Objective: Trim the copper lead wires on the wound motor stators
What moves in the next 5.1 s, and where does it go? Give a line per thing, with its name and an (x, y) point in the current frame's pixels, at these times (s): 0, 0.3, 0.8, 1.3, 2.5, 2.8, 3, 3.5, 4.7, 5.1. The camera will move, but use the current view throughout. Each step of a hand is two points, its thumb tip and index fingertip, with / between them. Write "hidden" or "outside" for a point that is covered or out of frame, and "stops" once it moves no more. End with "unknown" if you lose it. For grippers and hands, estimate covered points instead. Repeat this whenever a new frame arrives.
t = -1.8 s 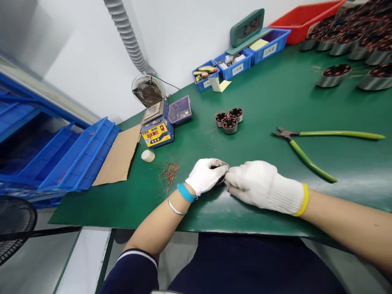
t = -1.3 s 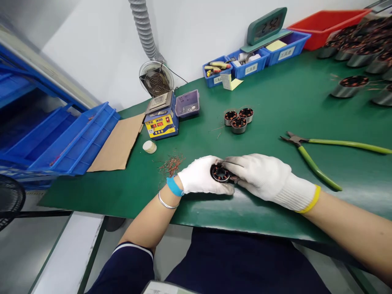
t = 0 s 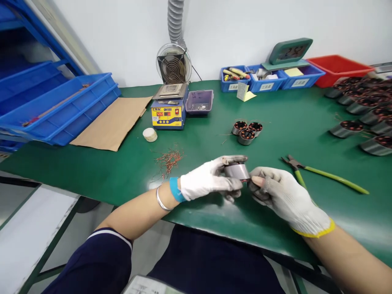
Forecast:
copper-wound motor stator: (238, 172) (248, 195) (240, 177) (233, 188) (222, 183) (223, 182) (227, 185) (233, 185) (229, 186) (228, 181)
left hand: (243, 186)/(245, 161) (259, 222)/(228, 206) (244, 180)/(248, 167) (253, 205)/(242, 172) (219, 174)/(223, 169) (237, 191)/(225, 166) (235, 192)/(237, 161) (233, 178)/(236, 180) (238, 199)/(232, 176) (237, 196)/(231, 172)
right hand: (243, 177)/(253, 188) (258, 178)/(265, 191) (249, 176)/(259, 189) (239, 183)/(252, 195) (236, 198)/(235, 201) (237, 180)/(233, 158) (244, 167)/(241, 150) (235, 188)/(229, 165) (238, 174)/(254, 184) (248, 190)/(258, 199)

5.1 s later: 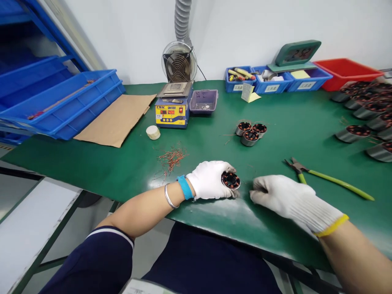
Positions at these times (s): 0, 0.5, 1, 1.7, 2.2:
copper-wound motor stator: (230, 181) (227, 171) (221, 166) (229, 176) (239, 172)
left hand: (239, 196)/(234, 173) (235, 181)/(228, 165) (231, 179)/(222, 163) (238, 193)/(231, 172) (241, 184)/(243, 161)
right hand: (251, 191)/(260, 201) (240, 188)/(232, 182) (236, 187)/(228, 182) (241, 179)/(240, 183) (248, 180)/(253, 188)

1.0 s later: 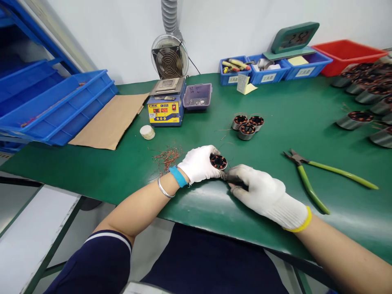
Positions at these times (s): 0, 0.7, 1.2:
copper-wound motor stator: (218, 163) (227, 173) (236, 168)
left hand: (229, 176)/(220, 160) (236, 190)/(229, 168) (237, 181)/(240, 157)
right hand: (235, 184)/(227, 179) (239, 175)/(239, 179) (245, 177)/(251, 184)

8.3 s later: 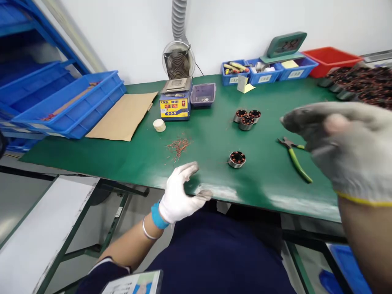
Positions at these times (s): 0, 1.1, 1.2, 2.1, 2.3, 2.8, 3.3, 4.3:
copper-wound motor stator: (237, 160) (231, 157) (230, 158) (231, 157) (232, 158) (240, 149) (248, 150) (235, 155)
left hand: (212, 192)/(200, 165) (235, 167)/(225, 158) (235, 165)/(225, 159) (234, 165)/(228, 157) (234, 165)/(227, 159) (243, 143)/(237, 154) (237, 135)/(232, 153) (244, 161)/(236, 148)
right hand: (296, 117)/(283, 118) (236, 158)/(232, 157) (236, 158)/(232, 157) (244, 159)/(242, 159) (243, 160)/(243, 165) (250, 148)/(252, 155) (250, 148)/(253, 151) (252, 141)/(253, 145)

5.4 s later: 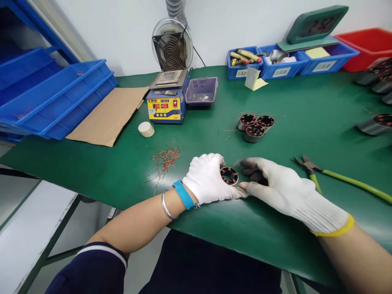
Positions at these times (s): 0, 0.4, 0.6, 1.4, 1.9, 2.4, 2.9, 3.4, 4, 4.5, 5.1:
copper-wound motor stator: (228, 177) (232, 178) (231, 177) (236, 185) (236, 185) (240, 182) (243, 173) (227, 180) (224, 186) (227, 185) (219, 165)
green-handled cutting pliers: (328, 180) (328, 180) (328, 180) (328, 180) (328, 180) (328, 180) (328, 180) (328, 180) (328, 180) (324, 186) (315, 191)
left hand: (247, 192)/(223, 169) (249, 187)/(231, 175) (248, 186)/(229, 181) (256, 195)/(232, 177) (256, 193)/(233, 178) (237, 188)/(237, 174) (218, 197)/(210, 194) (246, 191)/(230, 176) (233, 192)/(228, 174) (249, 195)/(226, 181) (227, 167)/(222, 160)
right hand: (240, 182)/(241, 168) (241, 175)/(238, 169) (236, 175)/(237, 177) (254, 148)/(260, 155) (268, 146)/(271, 151) (240, 191)/(237, 170) (239, 178)/(237, 163) (245, 188)/(230, 170) (267, 153)/(267, 157) (317, 205)/(347, 180) (309, 197)/(308, 185)

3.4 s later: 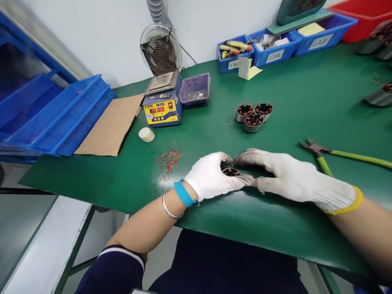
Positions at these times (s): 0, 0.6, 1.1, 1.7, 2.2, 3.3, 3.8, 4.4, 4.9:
copper-wound motor stator: (231, 174) (228, 180) (231, 179) (221, 160) hidden hidden hidden hidden hidden
green-handled cutting pliers: (334, 160) (334, 160) (335, 168) (322, 175) (259, 190) hidden hidden (245, 178) (255, 185)
left hand: (251, 183)/(233, 170) (237, 185)/(231, 168) (254, 186)/(230, 175) (228, 161)/(224, 155) (231, 158)/(228, 154) (228, 159)/(226, 154) (226, 159)/(225, 154) (224, 163)/(222, 158) (214, 177)/(219, 169)
right hand: (250, 180)/(233, 164) (267, 142)/(269, 146) (331, 189)/(361, 158) (320, 182)/(318, 169) (268, 199)/(255, 184) unknown

